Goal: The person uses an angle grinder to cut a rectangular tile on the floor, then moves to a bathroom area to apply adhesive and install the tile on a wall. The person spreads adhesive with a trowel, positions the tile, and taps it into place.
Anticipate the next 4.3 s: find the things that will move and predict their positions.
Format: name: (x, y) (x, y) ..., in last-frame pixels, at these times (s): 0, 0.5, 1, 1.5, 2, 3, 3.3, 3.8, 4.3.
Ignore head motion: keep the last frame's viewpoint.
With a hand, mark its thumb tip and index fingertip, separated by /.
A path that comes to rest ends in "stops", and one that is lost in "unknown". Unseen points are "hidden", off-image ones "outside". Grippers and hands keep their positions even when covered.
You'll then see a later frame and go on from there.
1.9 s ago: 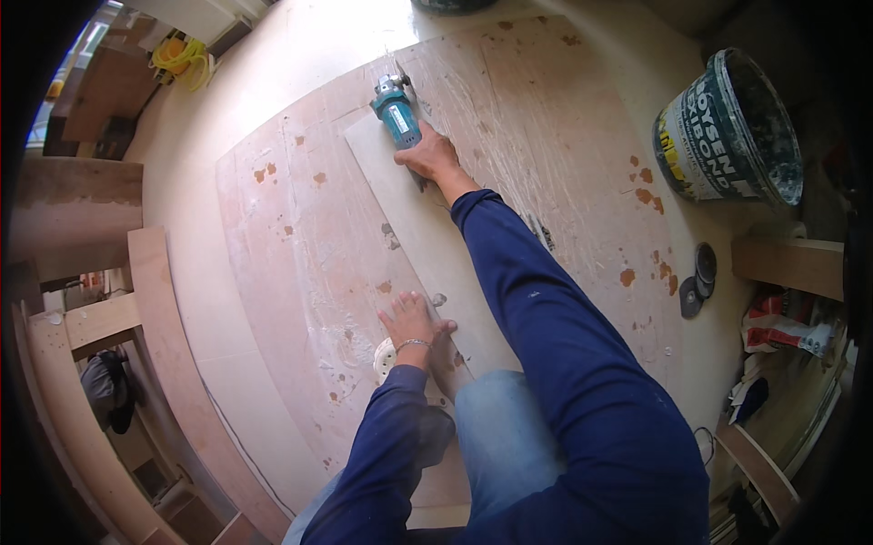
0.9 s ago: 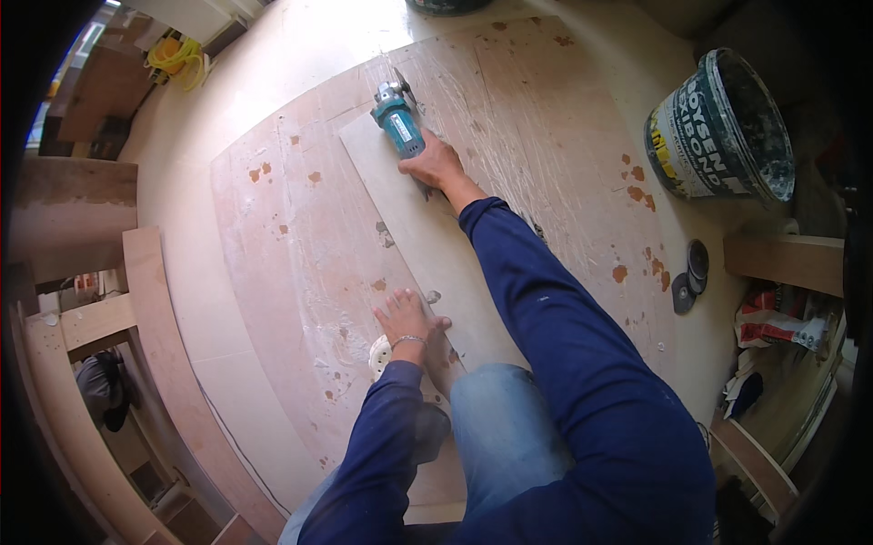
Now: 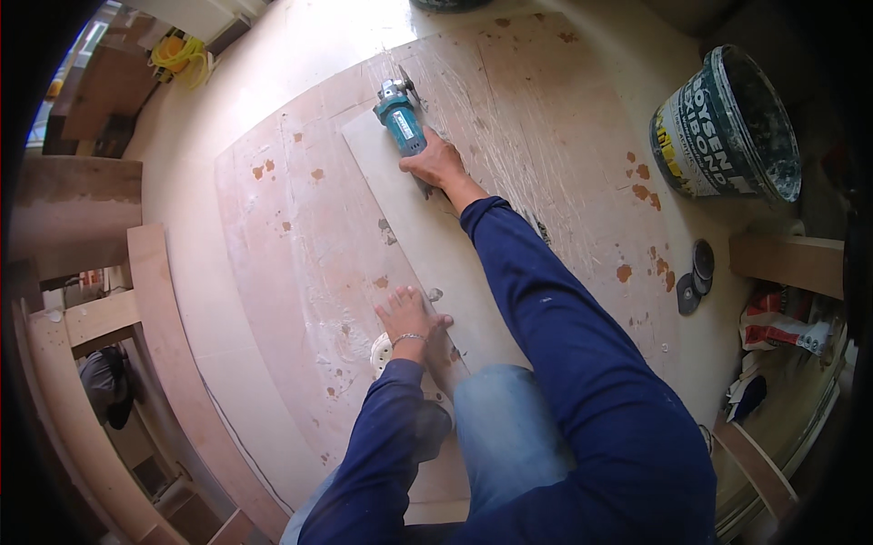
teal angle grinder: (401, 120) (404, 126) (420, 149) (447, 192) (460, 212) (503, 277) (586, 312) (630, 290) (627, 274)
long beige rectangular tile: (434, 252) (435, 254) (438, 257) (442, 261) (445, 264) (464, 262) stops
right hand: (405, 165)/(428, 127) (409, 170)/(430, 134) (424, 195)/(441, 160) (445, 238)/(462, 195) (457, 255)/(474, 210) (495, 313)/(511, 265) (569, 334)/(590, 288) (613, 314)/(634, 276) (617, 301)/(634, 265)

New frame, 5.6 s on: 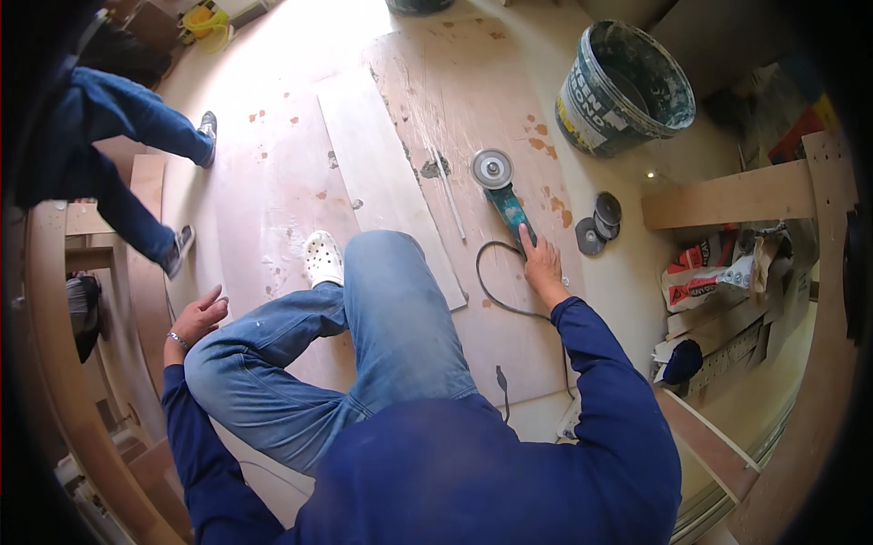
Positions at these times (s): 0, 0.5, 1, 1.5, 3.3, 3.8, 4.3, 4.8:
long beige rectangular tile: (383, 184) (383, 184) (383, 184) (388, 178) (379, 171) (382, 183) (376, 171) (379, 167)
left hand: (223, 303)/(219, 287) (225, 288)/(223, 273) (237, 269)/(246, 286) (259, 223)/(242, 254) (344, 113)/(337, 94) (342, 105)/(332, 93) (342, 95)/(335, 88) (407, 143)/(409, 126)
right hand: (534, 256)/(524, 225) (533, 249)/(523, 223) (493, 283)/(512, 255) (471, 287)/(465, 289) (452, 297)/(455, 307) (414, 339)/(416, 349) (442, 323)/(450, 337) (592, 406)/(604, 420)

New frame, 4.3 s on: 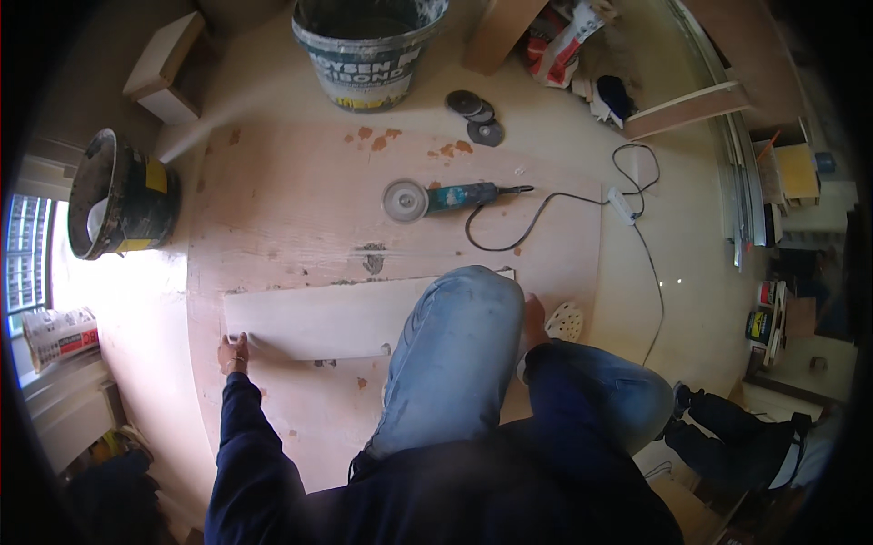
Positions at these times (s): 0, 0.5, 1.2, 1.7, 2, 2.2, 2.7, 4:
long beige rectangular tile: (366, 319) (373, 317) (490, 280) stops
plastic jug with red cap: hidden hidden hidden hidden hidden hidden (539, 12) (508, 68)
left hand: (249, 326)/(236, 331) (334, 274)/(311, 265) (415, 48)/outside unknown
right hand: (521, 297)/(533, 293) (658, 200)/(668, 193) (529, 113)/(530, 116) (535, 7)/(534, 2) outside outside outside (516, 47)/(515, 35)

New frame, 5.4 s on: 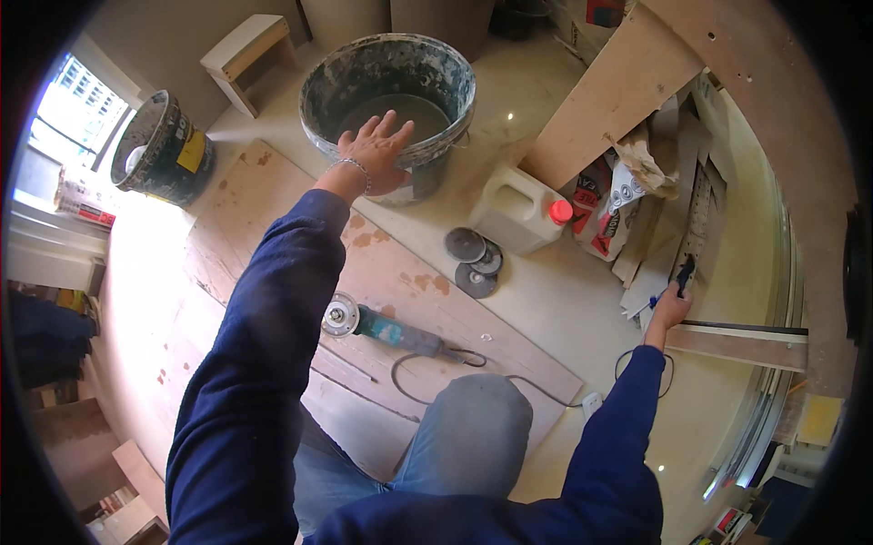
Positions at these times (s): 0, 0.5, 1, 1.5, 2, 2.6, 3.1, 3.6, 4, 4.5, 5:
long beige rectangular tile: (348, 420) (348, 420) (348, 420) (275, 358) (287, 358) (292, 357) (302, 365) (285, 343) (307, 349) (323, 349) (376, 511)
dark navy cap: (681, 278) (539, 168) (563, 164) (596, 157) stops
left hand: (394, 178)/(403, 125) (408, 170)/(414, 116) (275, 254)/(255, 230) (204, 339)/(186, 331) (211, 331)/(190, 319) (207, 325)/(190, 323) (190, 319)/(185, 324) (172, 289)/(172, 299) (184, 296)/(174, 305) (178, 364)/(177, 368) (157, 482)/(168, 488)
right hand: (667, 281)/(675, 285) (525, 198)/(538, 176) (507, 217)/(524, 183) (442, 414)/(457, 402) (420, 447)/(431, 444) (424, 438)/(428, 439) (441, 428)/(452, 441) (456, 415)/(464, 423) (473, 399)/(475, 407) (520, 409)/(526, 411) outside/(581, 542)

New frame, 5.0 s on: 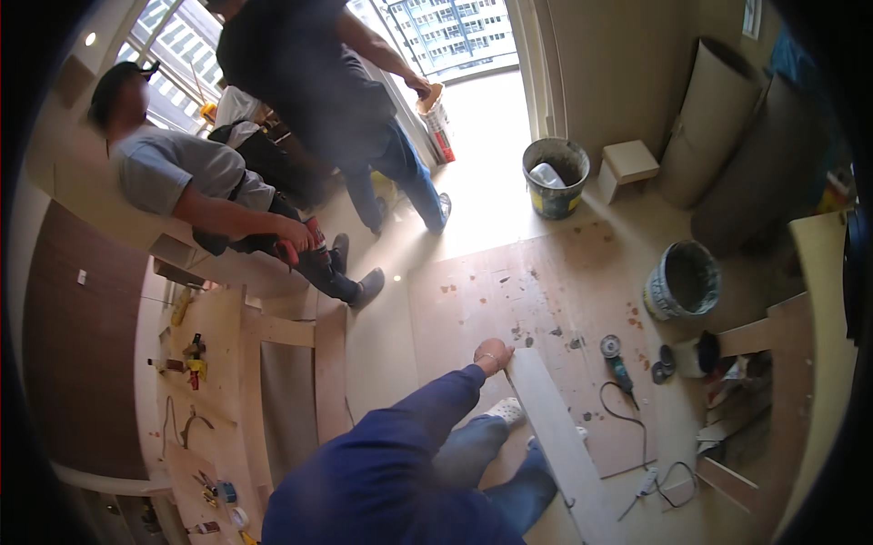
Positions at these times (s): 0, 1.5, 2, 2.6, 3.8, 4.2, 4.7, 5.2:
long beige rectangular tile: (559, 436) outside hidden hidden hidden hidden hidden hidden
right hand: (614, 518)/(612, 520) outside outside outside unknown

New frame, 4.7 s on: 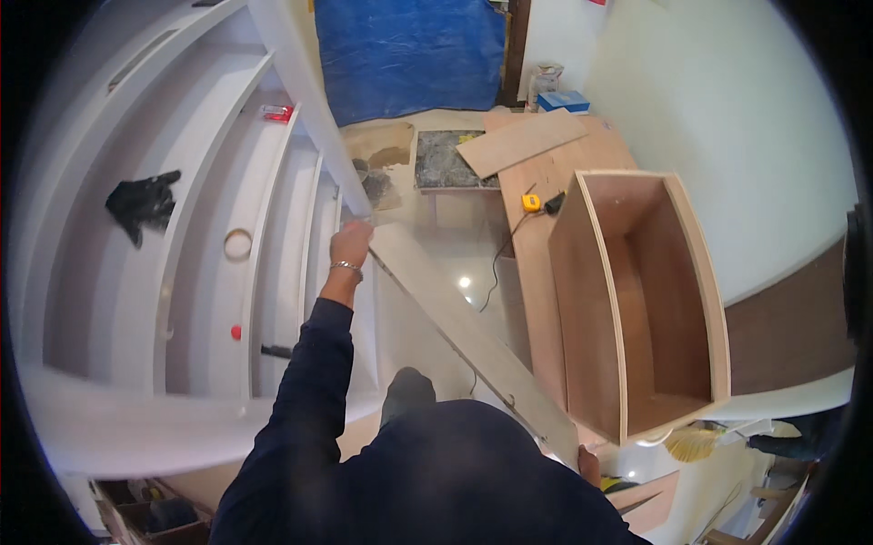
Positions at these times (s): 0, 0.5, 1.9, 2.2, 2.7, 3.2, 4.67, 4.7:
long beige rectangular tile: (471, 338) (469, 210) (390, 76) (342, 83) (290, 90) (254, 99) (173, 157) (170, 157)
left hand: (366, 228)/(366, 234) (421, 119)/(418, 131) (316, 78)/(317, 86) (275, 97)/(276, 103) (221, 98)/(226, 105) (200, 109)/(202, 118) (149, 194)/(151, 197) (147, 197)/(149, 200)
right hand: (583, 444)/(579, 457) (538, 325)/(539, 347) (488, 90)/(494, 92) (428, 66)/(435, 70) (359, 80)/(368, 83) (328, 79)/(336, 80) (208, 107)/(215, 106) (202, 106)/(209, 106)

